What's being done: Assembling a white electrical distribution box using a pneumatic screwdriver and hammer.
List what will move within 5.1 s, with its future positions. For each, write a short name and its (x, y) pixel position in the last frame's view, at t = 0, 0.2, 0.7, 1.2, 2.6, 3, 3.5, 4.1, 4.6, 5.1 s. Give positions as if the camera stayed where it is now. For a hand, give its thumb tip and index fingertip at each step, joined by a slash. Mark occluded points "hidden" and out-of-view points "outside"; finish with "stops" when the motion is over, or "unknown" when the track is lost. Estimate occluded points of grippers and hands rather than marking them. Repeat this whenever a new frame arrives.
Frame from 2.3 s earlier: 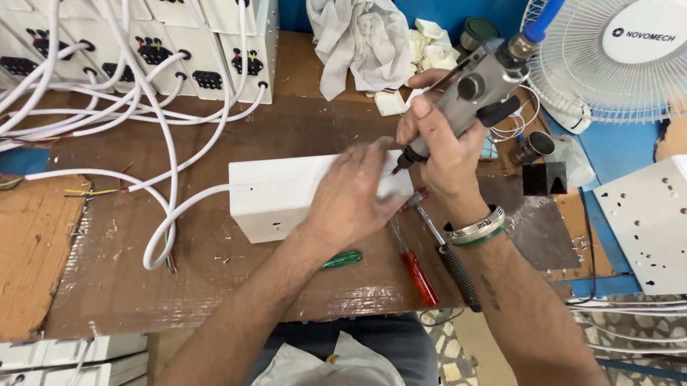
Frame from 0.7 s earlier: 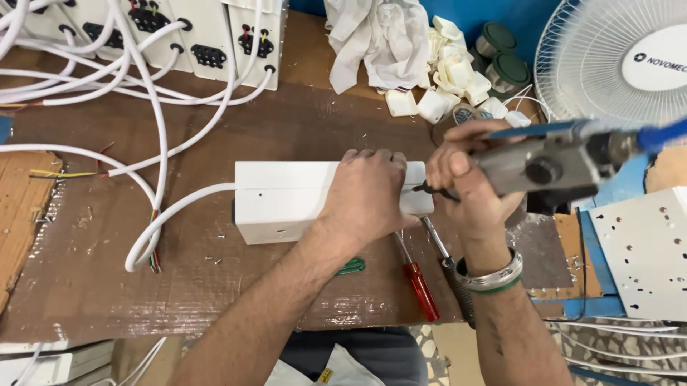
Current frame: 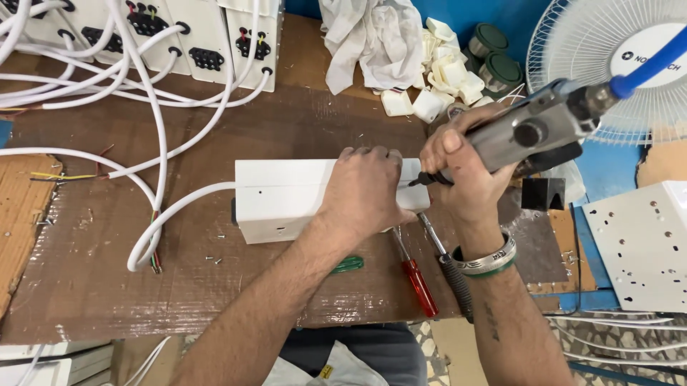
white metal distribution box with cable: (324, 197) (324, 197) (323, 196) (325, 197) (328, 211) stops
silver pneumatic screwdriver with blue hose: (515, 136) (501, 142) (503, 128) (505, 116) (509, 236) (511, 249) (508, 248) (498, 256) (465, 253) (455, 239)
small metal screw: hidden hidden hidden hidden hidden hidden (337, 276) (331, 281) (315, 283) (307, 282)
left hand: (408, 216)/(386, 166) (409, 217)/(386, 169) (407, 217)/(387, 168) (408, 216)/(388, 167) (276, 321)/(284, 285) (322, 290)/(329, 271) (326, 289)/(333, 269) (331, 300)/(335, 281) (305, 295)/(306, 293) (303, 293)/(304, 290)
right hand: (447, 136)/(452, 130) (431, 141)/(439, 129) (435, 130)/(437, 119) (439, 123)/(447, 104) (482, 211)/(466, 194) (502, 223)/(486, 195) (498, 226)/(478, 195) (475, 234)/(461, 202) (439, 226)/(427, 188) (428, 223)/(421, 166)

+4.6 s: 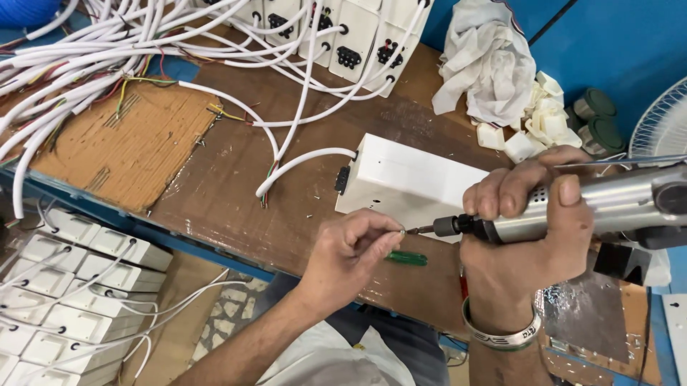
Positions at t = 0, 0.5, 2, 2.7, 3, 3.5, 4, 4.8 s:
silver pneumatic screwdriver with blue hose: (580, 209) (567, 204) (471, 84) (468, 89) (458, 111) (456, 106) (453, 98) (464, 80)
small metal screw: (408, 232) (402, 229) (386, 149) (382, 146) hidden hidden hidden hidden
left hand: (396, 240)/(398, 237) (395, 237)/(398, 234) (390, 186)/(385, 147) (404, 192)/(388, 135) stops
right hand: (566, 181)/(557, 158) (553, 182)/(549, 146) (416, 87)/(428, 62) (407, 99)/(422, 74) (394, 113)/(412, 91) (394, 107)/(407, 94) (399, 100)/(412, 100) (409, 89)/(416, 76)

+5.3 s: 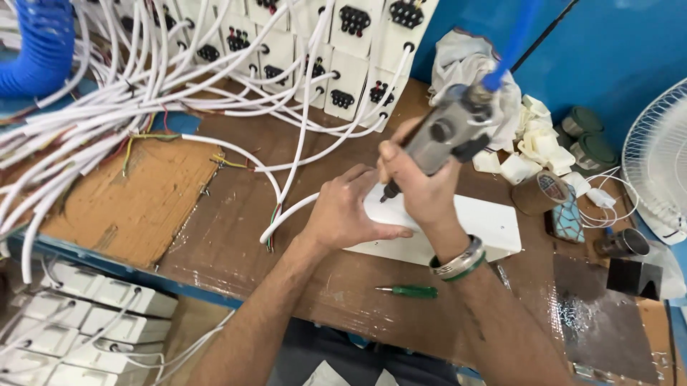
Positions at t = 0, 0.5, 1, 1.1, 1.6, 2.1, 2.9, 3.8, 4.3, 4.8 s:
white metal distribution box with cable: (432, 227) (435, 228) (434, 225) (434, 225) (434, 225) (437, 221) (436, 217) (438, 252) (418, 271) (412, 229)
silver pneumatic screwdriver with blue hose: (440, 137) (551, 142) (547, 293) (534, 301) (530, 293) (536, 292) stops
small green screwdriver: (409, 291) (409, 291) (409, 291) (409, 291) (409, 291) (409, 291) (473, 284) (486, 284) (494, 284) (494, 284)
left hand: (404, 236)/(387, 182) (407, 234)/(391, 178) (304, 259)/(302, 235) (313, 255)/(319, 234) (284, 265)/(299, 251) (334, 271)/(339, 258) (490, 310)/(462, 280) (375, 314)/(374, 287) (365, 286)/(352, 252) (337, 248)/(349, 197)
right hand: (383, 143)/(392, 140) (495, 122)/(508, 120) (534, 300)/(562, 291) (519, 310)/(553, 297) (522, 299)/(550, 290) (473, 246)/(501, 199) (470, 242)/(501, 193) (498, 282)/(505, 237) (471, 292)/(467, 292) (433, 276)/(473, 233)

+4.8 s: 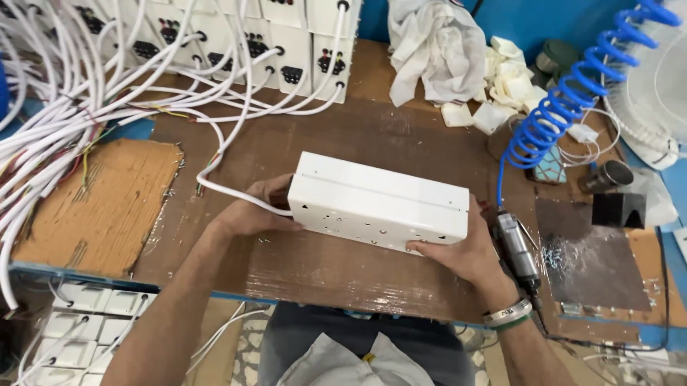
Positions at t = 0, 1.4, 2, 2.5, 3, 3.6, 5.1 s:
white metal distribution box with cable: (379, 204) (383, 203) (381, 224) (384, 224) (382, 224) (375, 231) (369, 208)
red-tipped hammer with black grip: (501, 263) (501, 263) (499, 249) (576, 192) (563, 213) (431, 158) (483, 267)
left hand: (303, 236)/(311, 182) (415, 241)/(400, 170) (402, 255)/(402, 192) (416, 262)/(405, 195) (410, 262)/(403, 195) (401, 265)/(393, 200) (434, 256)/(412, 184)
right hand: (406, 249)/(443, 198) (509, 281)/(514, 268) (512, 264)/(512, 254) (563, 212)/(583, 194) (557, 235)/(564, 208) (431, 179)/(426, 144) (473, 271)/(463, 287)

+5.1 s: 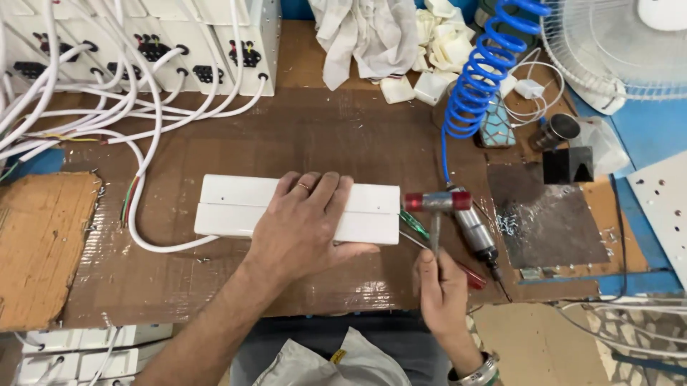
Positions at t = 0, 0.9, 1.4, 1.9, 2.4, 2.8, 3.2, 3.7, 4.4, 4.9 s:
white metal distribution box with cable: (298, 210) (301, 210) (300, 217) (301, 223) (307, 226) (283, 241) (283, 237) (289, 229) (296, 211) (300, 209)
red-tipped hammer with black grip: (435, 249) (427, 254) (472, 200) (474, 185) (389, 170) (236, 153) (164, 169) (193, 164) (422, 172) (419, 181)
left hand: (376, 251)/(342, 176) (376, 250)/(343, 178) (375, 255)/(343, 183) (371, 256)/(345, 190) (370, 261)/(344, 195) (321, 275)/(281, 204) (326, 273)/(284, 198) (332, 266)/(288, 190) (353, 242)/(300, 179) (345, 231)/(311, 181)
right hand: (424, 256)/(416, 274) (413, 256)/(407, 278) (471, 225)/(478, 190) (481, 204)/(461, 173) (411, 198)/(382, 151) (261, 169)/(210, 143) (182, 172)/(151, 165) (210, 165)/(180, 162) (425, 199)/(429, 180) (431, 194)/(423, 179)

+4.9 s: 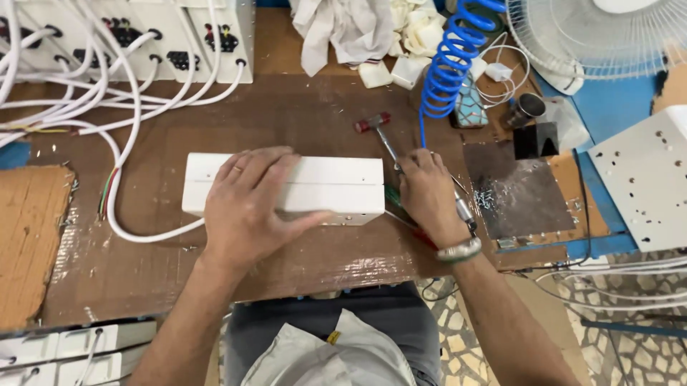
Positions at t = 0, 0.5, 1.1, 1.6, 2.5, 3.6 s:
red-tipped hammer with black grip: (397, 163) (384, 156) (401, 172) (462, 146) (657, 126) (427, 177)
small green screwdriver: (393, 197) (406, 184) (364, 134) (370, 133) (400, 153) (173, 135)
left hand: (330, 208)/(294, 158) (321, 262)/(310, 217) (385, 114)/(388, 149) (391, 112)/(385, 153) (426, 147)/(400, 176) (193, 111)/(204, 161)
right hand: (409, 176)/(401, 161) (395, 205)/(407, 184) (397, 187)/(411, 172) (462, 176)/(463, 155) (603, 77)/(641, 131) (420, 192)/(438, 197)

